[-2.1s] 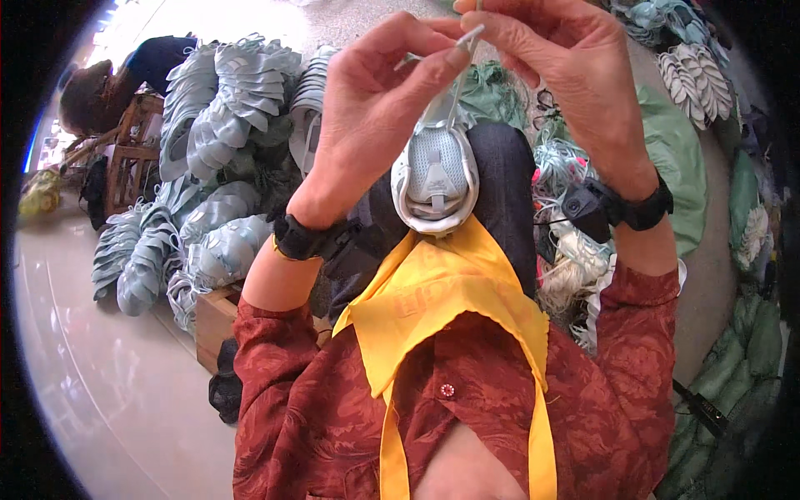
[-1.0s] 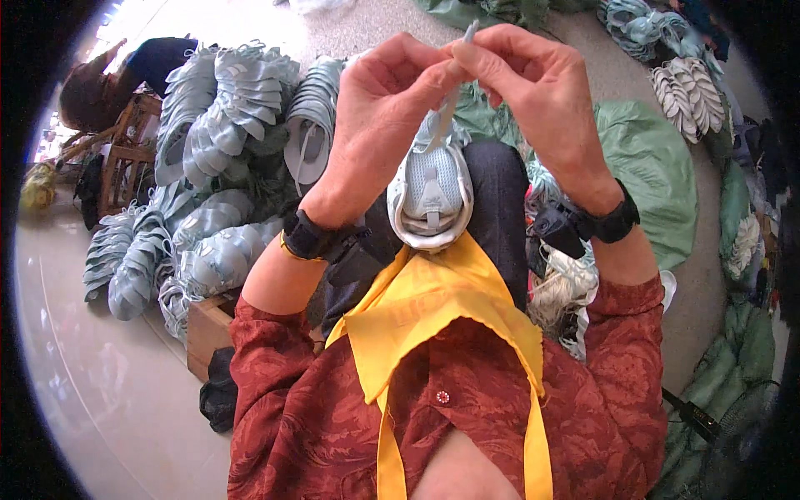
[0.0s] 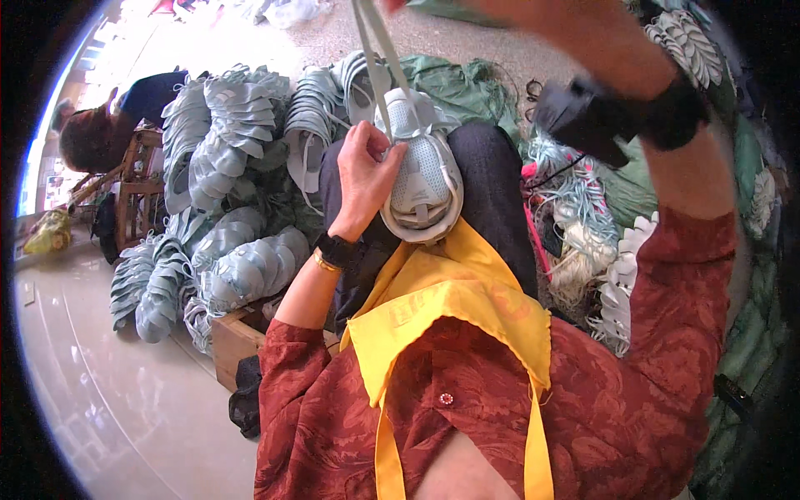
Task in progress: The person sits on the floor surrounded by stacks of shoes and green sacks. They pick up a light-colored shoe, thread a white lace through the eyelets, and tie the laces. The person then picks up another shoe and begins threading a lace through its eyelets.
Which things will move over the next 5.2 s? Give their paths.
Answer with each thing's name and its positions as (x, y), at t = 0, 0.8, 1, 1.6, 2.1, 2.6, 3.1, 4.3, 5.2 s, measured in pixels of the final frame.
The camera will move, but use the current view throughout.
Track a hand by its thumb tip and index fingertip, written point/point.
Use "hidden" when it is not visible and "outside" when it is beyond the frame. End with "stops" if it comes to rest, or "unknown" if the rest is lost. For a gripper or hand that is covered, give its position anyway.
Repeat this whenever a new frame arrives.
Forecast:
pale flat shoelace: (381, 69) (437, 62) (423, 71) (430, 86) (424, 160) (392, 156) (413, 149) stops
left hand: (401, 148)/(380, 147) (381, 141)/(374, 143) (385, 148)/(380, 147) (434, 144)/(415, 131) (312, 183)/(298, 194) (253, 222)/(249, 231) (385, 167)/(375, 168) (229, 221)/(222, 223) (154, 262)/(153, 263)

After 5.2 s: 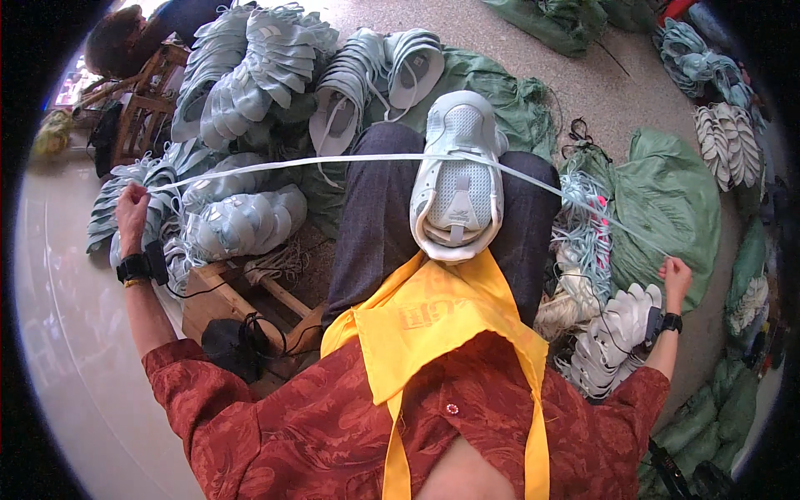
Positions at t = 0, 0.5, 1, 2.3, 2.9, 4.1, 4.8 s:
light blue shoe upper: (459, 176) (459, 176) (459, 176) (459, 178) (461, 179) (472, 175) (481, 168)
pale flat shoelace: (452, 156) (448, 155) (462, 153) (461, 151) (462, 152) (470, 154) (470, 153)
left hand: (144, 190)/(142, 191) (198, 170)/(197, 169) (404, 174)/(399, 174) (425, 144)/(420, 143) (427, 153)/(415, 151) (445, 158)/(438, 151) (449, 171)/(448, 160)
right hand: (668, 256)/(665, 256) (652, 202)/(646, 194) (510, 162)/(506, 154) (496, 160)/(495, 153) (497, 160)/(501, 156) (501, 165)/(505, 157) (506, 164)/(504, 161)

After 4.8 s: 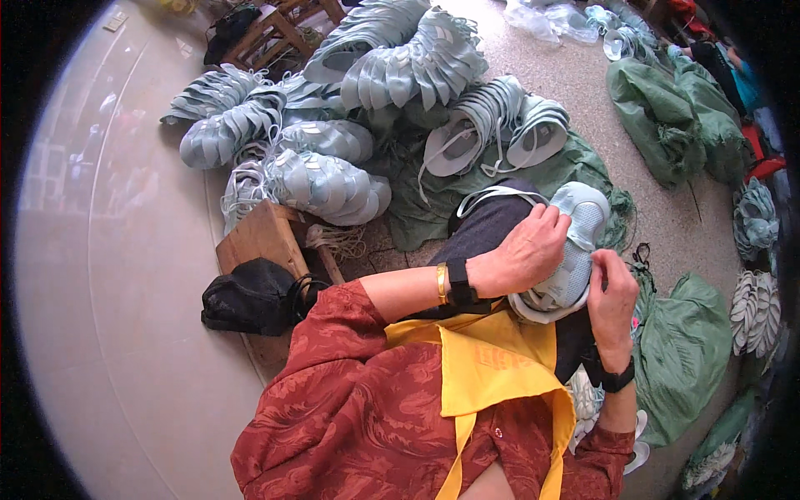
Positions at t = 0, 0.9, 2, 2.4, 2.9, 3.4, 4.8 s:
light blue shoe upper: (569, 254) (561, 255) (558, 262) (549, 253) (549, 253) (549, 253) (560, 257)
pale flat shoelace: (576, 241) (571, 236) (608, 256) (602, 257) (574, 249) (558, 244) (571, 246)
left hand: (553, 247)/(556, 237) (553, 237)/(557, 228) (579, 258)/(588, 246) (565, 232)/(560, 241) (339, 120)/(339, 132) (360, 144)/(352, 158) (556, 248)/(552, 235)
right hand: (598, 263)/(598, 259) (579, 263)/(585, 256) (650, 241)/(639, 239) (677, 264)/(665, 268) (678, 362)/(674, 365) (663, 395)/(659, 394) (589, 243)/(589, 242)

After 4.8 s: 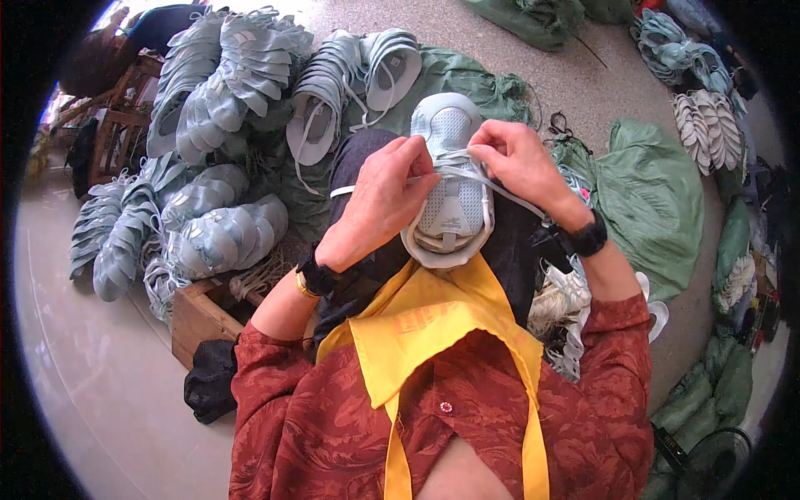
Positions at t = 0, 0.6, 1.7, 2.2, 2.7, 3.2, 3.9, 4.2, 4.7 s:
left hand: (434, 178)/(421, 168) (438, 181)/(425, 170) (395, 183)/(385, 180) (335, 190)/(328, 186) (215, 200)/(208, 202) (144, 206)/(144, 212) (139, 121)/(139, 126) (343, 199)/(336, 204) (404, 177)/(401, 179)
right hand: (472, 150)/(474, 149) (461, 149)/(477, 157) (499, 192)/(500, 179) (557, 207)/(555, 199) (624, 227)/(621, 218) (647, 241)/(643, 234) (655, 192)/(646, 186) (532, 210)/(521, 205) (493, 171)/(486, 153)

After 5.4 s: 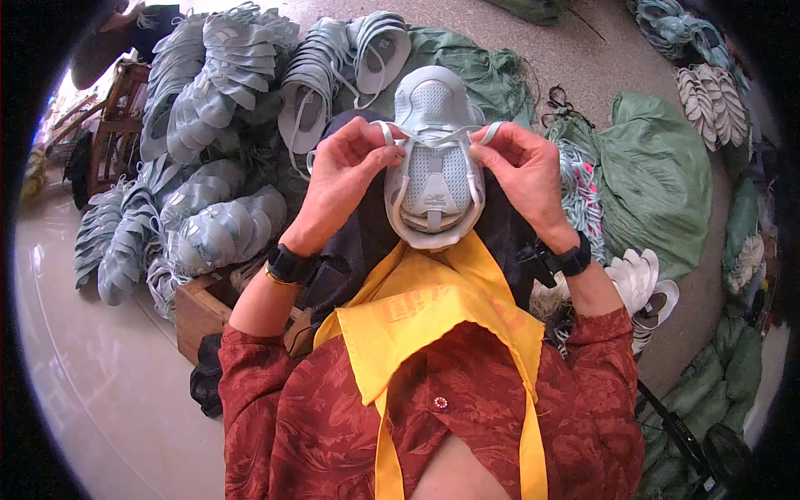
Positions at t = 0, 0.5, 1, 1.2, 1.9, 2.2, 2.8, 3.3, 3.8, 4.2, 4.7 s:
pale flat shoelace: (435, 137) (433, 138) (435, 136) (434, 138) (433, 138) (432, 140) (398, 141) (470, 133) (467, 151) (441, 157) (439, 161)
left hand: (394, 147)/(390, 149) (396, 149)/(390, 148) (401, 155)/(392, 152) (399, 154)/(385, 150) (410, 173)/(398, 156) (401, 168)/(401, 153) (396, 163)/(395, 153) (421, 161)/(419, 152) (406, 153)/(400, 157) (214, 174)/(213, 187) (274, 166)/(266, 172)
right hand: (475, 147)/(473, 137) (479, 149)/(479, 139) (478, 149)/(481, 139) (477, 151)/(484, 139) (481, 169)/(478, 155) (482, 170)/(479, 162) (415, 163)/(420, 154) (572, 110)/(557, 125) (579, 122)/(569, 148) (646, 206)/(642, 212) (668, 221)/(666, 228)

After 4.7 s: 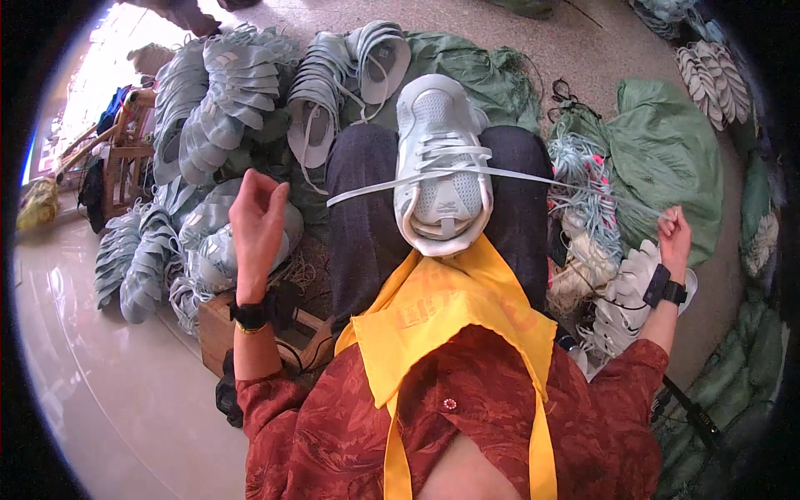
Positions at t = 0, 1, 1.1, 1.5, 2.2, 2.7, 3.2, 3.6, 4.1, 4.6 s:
pale flat shoelace: (446, 165) (437, 159) (434, 160) (414, 172) (403, 173) (399, 173) (401, 176) (402, 177) (440, 166) (438, 167)
left hand: (282, 186)/(275, 192) (396, 186)/(383, 185) (397, 189)/(384, 188) (401, 184)/(388, 183) (389, 178)/(380, 180) (387, 178)/(378, 181) (389, 180)/(378, 182) (388, 179)/(379, 184) (400, 181)/(391, 180) (411, 163)/(407, 160)
right hand: (678, 205)/(677, 212) (470, 146)/(475, 140) (465, 151)/(464, 139) (429, 163)/(416, 148) (417, 162)/(418, 153) (414, 160)/(411, 150) (410, 165)/(413, 158) (410, 169)/(411, 162) (426, 157)/(433, 155) (428, 149)/(426, 146)

